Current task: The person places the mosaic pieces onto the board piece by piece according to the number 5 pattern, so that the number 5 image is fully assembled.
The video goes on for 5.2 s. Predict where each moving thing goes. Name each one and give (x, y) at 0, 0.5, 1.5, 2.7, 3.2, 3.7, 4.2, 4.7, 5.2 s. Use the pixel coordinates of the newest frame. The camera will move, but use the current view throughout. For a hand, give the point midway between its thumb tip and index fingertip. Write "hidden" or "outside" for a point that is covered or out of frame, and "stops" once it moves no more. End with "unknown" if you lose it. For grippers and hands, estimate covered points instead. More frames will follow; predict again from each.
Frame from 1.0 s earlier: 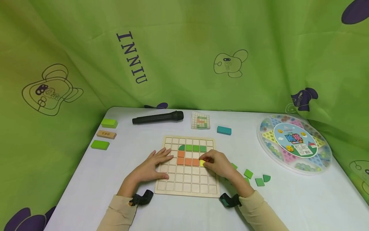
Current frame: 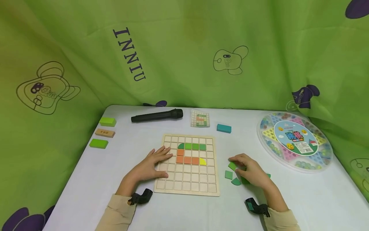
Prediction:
bright green square tile: (232, 166) (231, 164) (203, 168) stops
mint green square tile: (259, 181) (259, 181) (259, 181) (259, 178) (256, 176) (216, 175) (203, 176) stops
right hand: (232, 166) (231, 166) (202, 171) (259, 178) (257, 178) (217, 177) (203, 179) (214, 173) (263, 172)

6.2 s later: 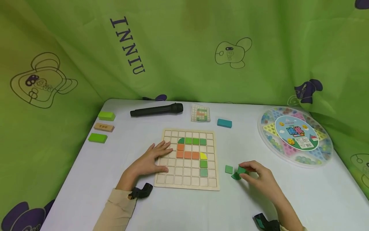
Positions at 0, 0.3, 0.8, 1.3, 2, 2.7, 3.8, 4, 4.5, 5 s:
dark green quarter-circle tile: (242, 170) (215, 177) (204, 181) stops
mint green square tile: (229, 169) (229, 169) (229, 169) (229, 169) (229, 169) (197, 180) stops
bright green square tile: (246, 174) (246, 174) (246, 174) (246, 174) (246, 174) (246, 174) (246, 174) (246, 174) (244, 173) (206, 178)
right hand: (240, 172) (213, 180) (201, 184) (201, 184) (228, 170) (196, 182) (230, 173) (243, 173) (244, 175) (205, 180)

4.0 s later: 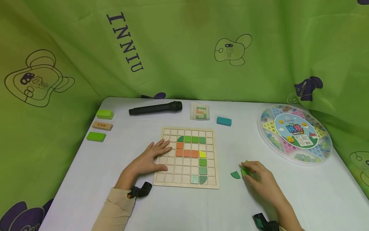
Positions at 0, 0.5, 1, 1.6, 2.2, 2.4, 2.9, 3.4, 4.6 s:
bright green square tile: (244, 172) (244, 171) (205, 177) (187, 179) stops
right hand: (243, 172) (243, 174) (205, 179) (185, 181) (189, 179) (199, 175) (236, 167) (249, 164) (236, 176)

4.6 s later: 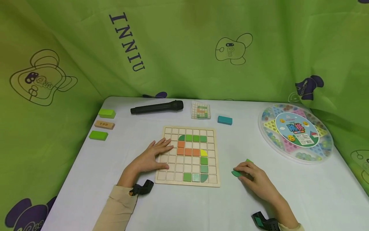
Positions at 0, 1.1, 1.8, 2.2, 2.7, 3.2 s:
dark green quarter-circle tile: (236, 173) (179, 176) stops
bright green square tile: (249, 162) (249, 162) (249, 162) (249, 163) (249, 164) (230, 162)
right hand: (237, 175) (177, 179) (183, 175) (228, 161) (250, 165) (230, 164)

